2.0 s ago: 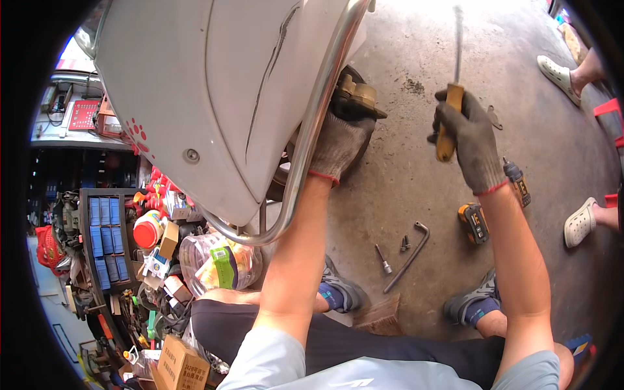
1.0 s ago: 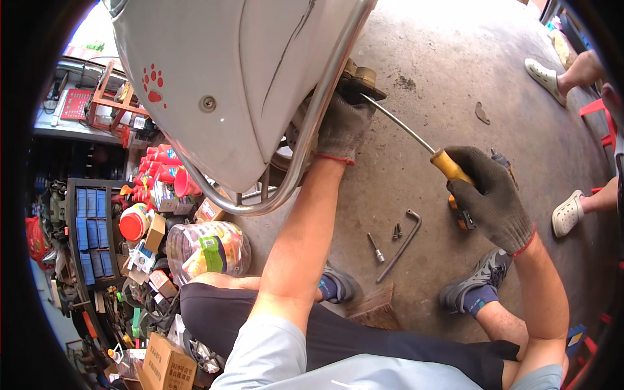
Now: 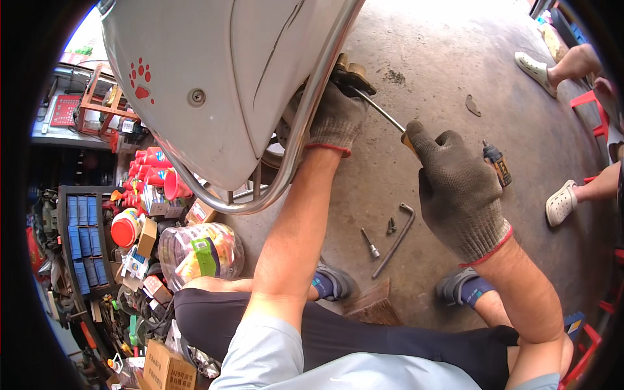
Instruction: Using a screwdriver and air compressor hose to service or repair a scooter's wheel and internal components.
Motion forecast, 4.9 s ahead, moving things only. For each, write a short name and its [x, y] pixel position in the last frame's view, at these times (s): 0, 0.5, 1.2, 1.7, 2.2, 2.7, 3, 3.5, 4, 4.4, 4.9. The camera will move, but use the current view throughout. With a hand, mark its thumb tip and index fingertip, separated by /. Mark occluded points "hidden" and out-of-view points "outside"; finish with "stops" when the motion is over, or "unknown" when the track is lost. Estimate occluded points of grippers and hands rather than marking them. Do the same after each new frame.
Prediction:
yellow-handled screwdriver: [405, 134] [400, 134] [415, 135] [442, 133] [433, 132] [426, 129] [418, 126] [439, 127] [446, 126] [437, 131] [441, 128]
brass-colored brake caliper: [351, 77] [348, 76] [348, 73] [338, 58] [336, 57] [336, 57] [341, 55] [344, 56] stops
left hand: [354, 70]/[344, 70] [361, 85]/[339, 70] [357, 88]/[342, 72] [317, 62]/[327, 45] [314, 61]/[326, 43] [313, 61]/[327, 43] [319, 58]/[333, 42] [334, 63]/[343, 47] [330, 69]/[341, 56] [337, 73]/[347, 63] [344, 76]/[345, 63]
right hand: [440, 169]/[419, 130] [431, 164]/[414, 131] [441, 168]/[432, 128] [476, 186]/[462, 152] [465, 180]/[453, 139] [456, 178]/[435, 137] [456, 179]/[432, 142] [474, 171]/[460, 135] [486, 163]/[470, 124] [474, 179]/[461, 129] [479, 170]/[463, 126]

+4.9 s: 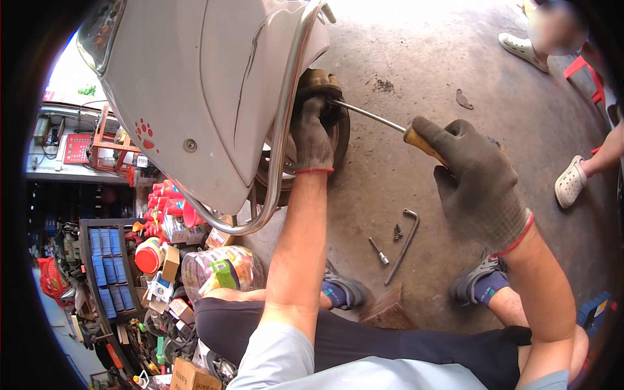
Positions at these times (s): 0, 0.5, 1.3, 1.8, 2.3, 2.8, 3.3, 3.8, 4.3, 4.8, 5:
yellow-handled screwdriver: [408, 133] [413, 125] [410, 142] [405, 143] [405, 145] [403, 143] [410, 142] [415, 142] [406, 149] [399, 148] [397, 146]
brass-colored brake caliper: [319, 85] [321, 93] [323, 90] [322, 92] [320, 92] [317, 95] [323, 97] [327, 95] [322, 96] stops
left hand: [321, 99]/[322, 86] [308, 108]/[302, 86] [315, 102]/[313, 88] [317, 107]/[322, 98] [315, 106]/[319, 97] [314, 108]/[315, 92] [306, 112]/[312, 101] [318, 110]/[317, 99] [312, 110]/[318, 99] [302, 107]/[294, 88] [298, 109]/[294, 93]
right hand: [455, 165]/[427, 126] [457, 144]/[432, 113] [438, 172]/[427, 135] [433, 169]/[422, 134] [431, 168]/[422, 139] [428, 166]/[420, 139] [434, 165]/[423, 136] [438, 167]/[427, 139] [430, 176]/[418, 149] [422, 177]/[415, 144] [422, 180]/[413, 155]

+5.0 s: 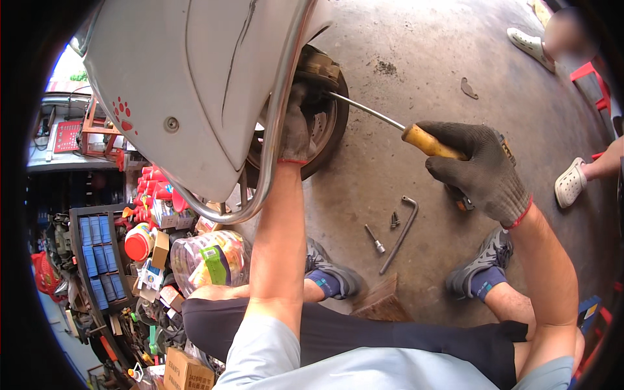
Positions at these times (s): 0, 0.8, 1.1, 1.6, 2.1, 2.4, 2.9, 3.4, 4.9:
yellow-handled screwdriver: [407, 132] [398, 137] [393, 139] [392, 152] [389, 150] [389, 151] [391, 145] [400, 142] [399, 147]
left hand: [295, 86]/[292, 70] [303, 90]/[316, 78] [302, 91]/[305, 81] unknown
right hand: [432, 170]/[422, 142] [423, 162]/[413, 133] [418, 168]/[407, 142] [411, 179]/[401, 161] [407, 176]/[395, 160] [403, 178]/[395, 156] [409, 168]/[398, 160] [420, 162]/[405, 153] [422, 167]/[406, 154]

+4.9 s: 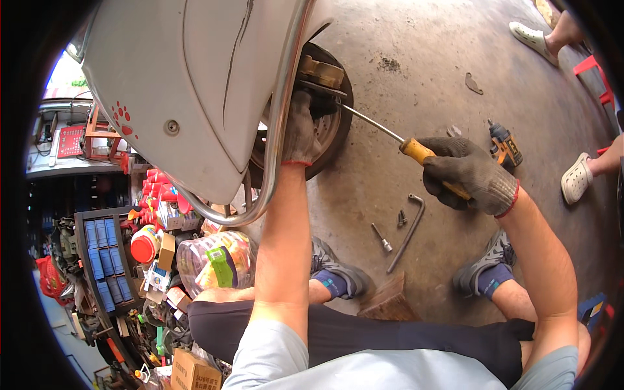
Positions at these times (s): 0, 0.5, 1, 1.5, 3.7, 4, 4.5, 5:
yellow-handled screwdriver: [405, 144] [394, 151] [390, 153] [391, 149] [410, 139] [409, 141] [404, 146] [403, 143]
brass-colored brake caliper: [321, 76] [318, 78] [318, 77] [317, 77] [335, 78] [333, 78] [322, 82] [323, 79]
left hand: [300, 93]/[293, 81] [292, 90]/[293, 81] [298, 91]/[297, 84] [293, 94]/[294, 86] [331, 98]/[312, 68] [327, 103]/[308, 72] [332, 107]/[312, 70] [328, 102]/[313, 67]
right hand: [429, 165]/[413, 151] [410, 176]/[399, 171] [403, 180]/[396, 158] [407, 172]/[397, 173] [414, 146]/[409, 156] [415, 148]/[410, 156] [408, 161]/[406, 160] [420, 164]/[402, 152]

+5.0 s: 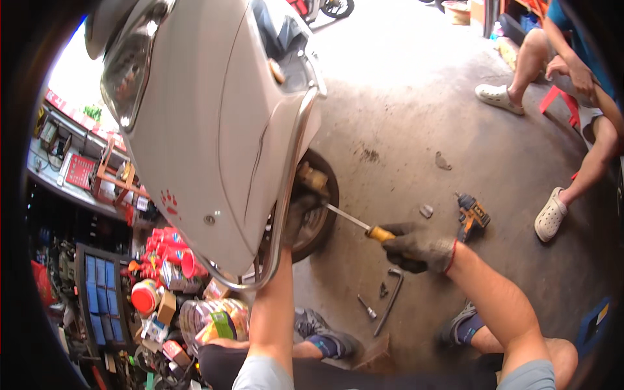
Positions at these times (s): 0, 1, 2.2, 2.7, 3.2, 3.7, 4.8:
yellow-handled screwdriver: [371, 230] [372, 232] [369, 222] [366, 211] [351, 217] hidden hidden
left hand: [316, 200]/[305, 170] [325, 198]/[309, 172] [324, 197]/[306, 170] [316, 194]/[302, 173] [335, 234]/[324, 212] [334, 286]/[341, 258] [255, 335]/[268, 323]
right hand: [384, 245]/[373, 237] [380, 248]/[368, 242] [367, 232]/[371, 230] [364, 221]/[369, 216] [351, 225]/[355, 219] [352, 214]/[351, 202] [225, 196]/[247, 173]

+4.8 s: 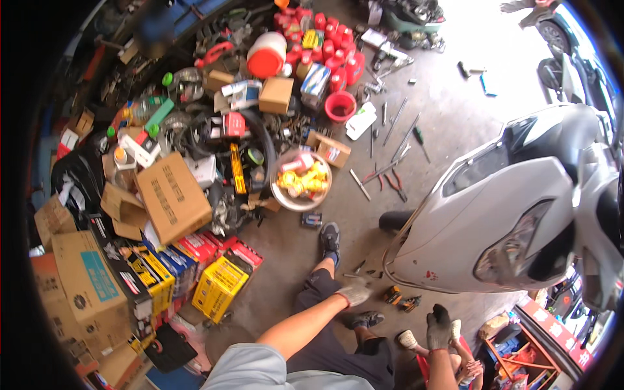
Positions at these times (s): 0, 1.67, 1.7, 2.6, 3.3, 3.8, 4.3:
left hand: [369, 289]/[372, 283] [406, 32]/[402, 33] [411, 24]/[406, 24] unknown
right hand: [431, 314]/[437, 304] [517, 82]/[515, 84] [518, 86]/[517, 88] [522, 13]/[521, 13] [510, 5]/[510, 6] outside outside

